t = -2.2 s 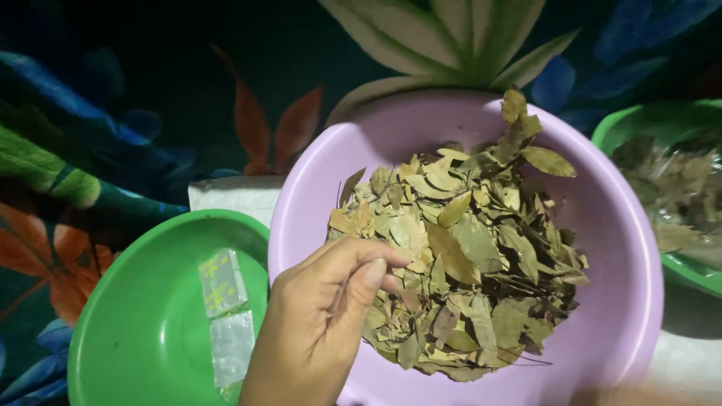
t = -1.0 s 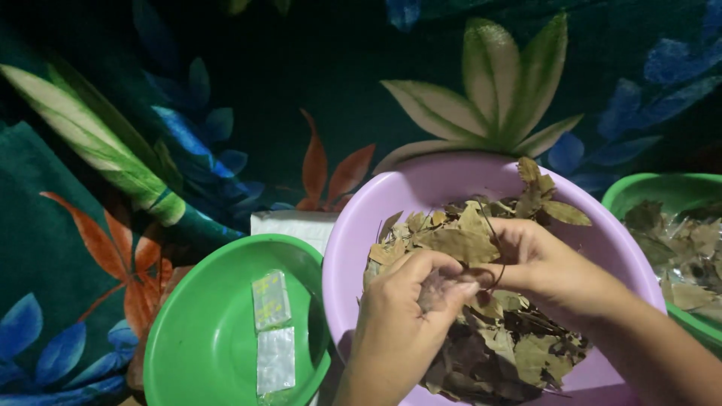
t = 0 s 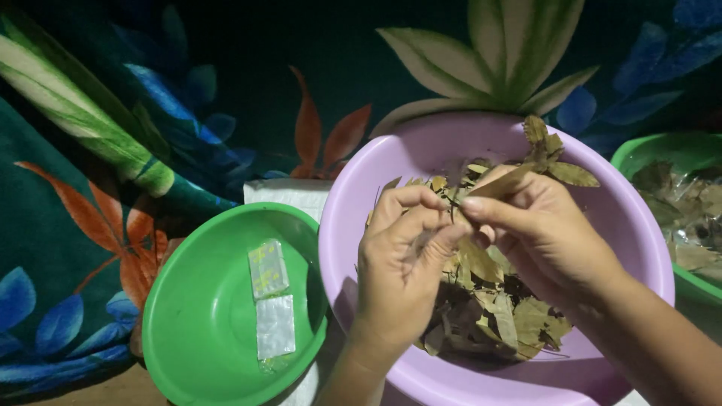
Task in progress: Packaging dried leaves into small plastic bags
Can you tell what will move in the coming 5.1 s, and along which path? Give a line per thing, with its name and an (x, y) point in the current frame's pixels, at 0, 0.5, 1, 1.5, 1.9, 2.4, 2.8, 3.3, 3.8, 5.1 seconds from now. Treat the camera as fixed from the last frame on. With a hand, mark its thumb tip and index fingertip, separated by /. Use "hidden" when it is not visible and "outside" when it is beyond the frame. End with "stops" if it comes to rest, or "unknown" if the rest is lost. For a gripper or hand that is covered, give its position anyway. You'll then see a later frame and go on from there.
small clear plastic bag: (426, 239) (439, 245) (446, 249) (456, 252) (446, 252) (452, 253) (436, 243) (424, 246) (458, 262) (453, 265)
broad olive-brown dried leaf: (500, 184) (524, 148) (515, 178) (521, 193) (496, 225) (484, 226) (477, 228) (471, 231) (528, 197) (485, 245)
left hand: (463, 226)/(459, 232) (464, 256)/(450, 246) (474, 241)/(479, 240) (510, 265)/(487, 226) (487, 246)/(482, 254) (485, 247)/(479, 237) (468, 235)/(467, 249) (465, 234)/(477, 244) (507, 288)/(511, 252) (481, 271)/(469, 180)
right hand: (465, 206)/(474, 206) (499, 170)/(507, 162) (489, 200)/(490, 193) (514, 216)/(501, 222) (497, 218)/(484, 208) (481, 218)/(490, 210) (487, 223)/(479, 210) (481, 267)/(483, 236) (540, 214)/(538, 170) (499, 243)/(498, 242)

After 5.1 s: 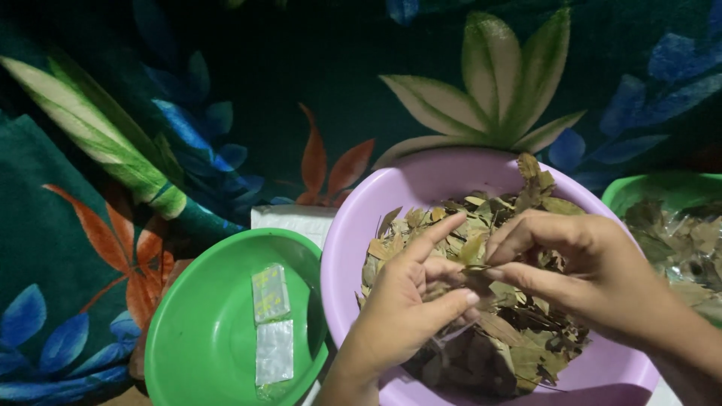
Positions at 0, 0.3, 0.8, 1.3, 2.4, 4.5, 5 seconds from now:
small clear plastic bag: (449, 295) (432, 280) (450, 244) (456, 243) (421, 222) (444, 277) (426, 315)
broad olive-brown dried leaf: (479, 277) (519, 268) (481, 255) (575, 207) hidden (584, 278) (592, 284)
left hand: (476, 302)/(465, 215) (473, 285)/(436, 196) (475, 282)/(455, 228) (454, 260)/(449, 242) (427, 245)/(416, 225) (489, 296)/(488, 261) (438, 357)/(395, 332)
right hand: (492, 275)/(492, 275) (536, 281)/(530, 274) (489, 272)/(492, 267) (606, 209)/(623, 199) (505, 277)/(516, 274) (589, 277)/(593, 269) unknown

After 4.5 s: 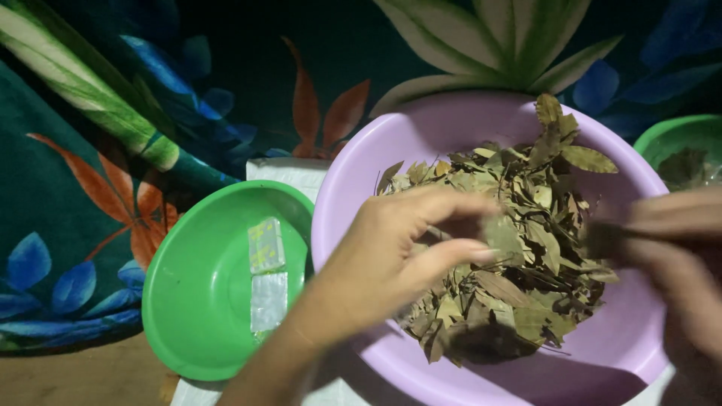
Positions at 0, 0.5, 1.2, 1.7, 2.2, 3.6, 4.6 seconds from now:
small clear plastic bag: (434, 235) (424, 275) (418, 224) (378, 204) (381, 207) (447, 232) (422, 236)
broad olive-brown dried leaf: (604, 239) (613, 246) (628, 257) (492, 322) (456, 258) (454, 215) (430, 237)
left hand: (484, 258)/(487, 217) (434, 319)/(391, 292) (452, 242)/(439, 244) (399, 206)/(403, 206) (388, 211)/(399, 194) (428, 250)/(440, 223) (450, 239)/(429, 189)

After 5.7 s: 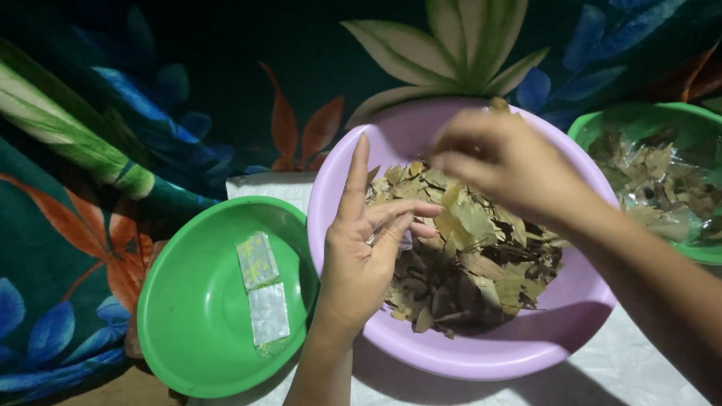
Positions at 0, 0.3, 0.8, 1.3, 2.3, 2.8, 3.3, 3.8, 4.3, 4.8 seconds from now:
small clear plastic bag: (395, 237) (381, 226) (409, 225) (396, 223) (420, 240) (419, 242) (434, 249) (431, 253) (426, 248) (425, 238)
narrow yellow-brown dried leaf: (453, 229) (452, 227) (450, 224) (421, 230) (454, 231) (479, 202) (439, 213) (452, 215) (463, 207) (468, 203)
left hand: (412, 215)/(363, 140) (408, 214)/(373, 144) (447, 227)/(444, 214) (427, 216)/(429, 194) (458, 242)/(459, 229) (470, 270)/(454, 203) (478, 294)/(456, 177) (457, 283)/(459, 182) (467, 260)/(457, 234) (432, 228)/(441, 246)
right hand: (442, 174)/(440, 172) (454, 226)/(439, 205) (454, 211)/(461, 206) (460, 246)/(431, 224) (470, 238)/(470, 239) (495, 207)/(493, 193) (467, 217)/(460, 208) (480, 221)/(472, 212) (495, 215)/(483, 203) (496, 212)/(484, 196)

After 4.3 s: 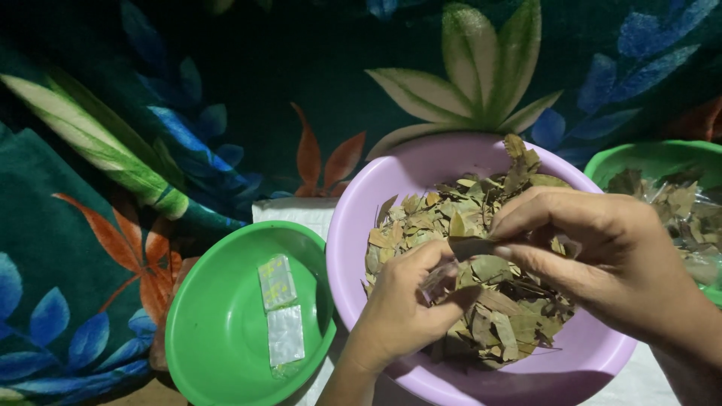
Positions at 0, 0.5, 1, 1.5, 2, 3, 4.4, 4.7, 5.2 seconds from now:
small clear plastic bag: (438, 282) (437, 272) (423, 273) (417, 274) (433, 278) (444, 249) (407, 256) (399, 250) (414, 263)
narrow yellow-brown dried leaf: (472, 247) (476, 244) (453, 247) (434, 255) (436, 273) hidden hidden hidden hidden
wide pale green dried leaf: (491, 268) (491, 268) (491, 268) (491, 268) (491, 268) (491, 268) (491, 268) (482, 261) (467, 249)
left hand: (478, 296)/(468, 270) (444, 263)/(453, 280) (456, 279)/(453, 273) (460, 286)/(460, 269) (460, 294)/(455, 288) (435, 256)/(440, 236) (420, 260)/(432, 236) (417, 252)/(425, 244) (452, 264)/(450, 249)
right hand: (503, 256)/(492, 244) (503, 254)/(492, 238) (480, 253)/(473, 244) (465, 260)/(456, 251) (452, 282)/(448, 274) (466, 244)/(466, 238) (455, 235)/(450, 221) (501, 263)/(485, 224) (481, 263)/(484, 264)

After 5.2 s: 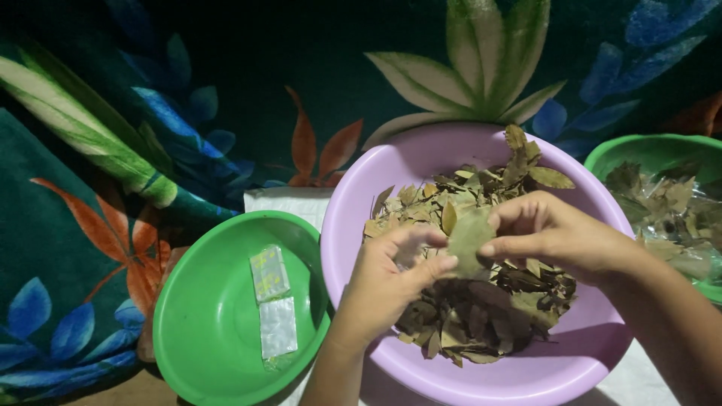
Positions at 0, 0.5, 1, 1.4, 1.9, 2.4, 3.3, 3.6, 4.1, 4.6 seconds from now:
small clear plastic bag: (413, 255) (425, 263) (410, 256) (415, 254) (422, 264) (427, 264) (439, 272) stops
wide pale green dried leaf: (470, 241) (466, 243) (451, 253) (459, 247) (469, 250) (480, 246) (455, 254) (452, 238) (452, 257) (437, 262)
left hand: (453, 257)/(450, 241) (461, 272)/(460, 270) (444, 263)/(427, 275) (462, 266)/(453, 249) (463, 267)/(465, 263) (468, 271)/(464, 268) (475, 283)/(475, 268) (468, 282)/(476, 272) (475, 283)/(472, 280) (457, 280)/(453, 291)
right hand: (481, 256)/(484, 257) (467, 238)/(467, 227) (471, 278)/(463, 262) (477, 252)/(482, 247) (460, 258)/(459, 258) (492, 255)/(485, 245) (475, 260)/(467, 258) (459, 249)/(478, 260) (468, 260)/(474, 259) (439, 262)/(452, 253)

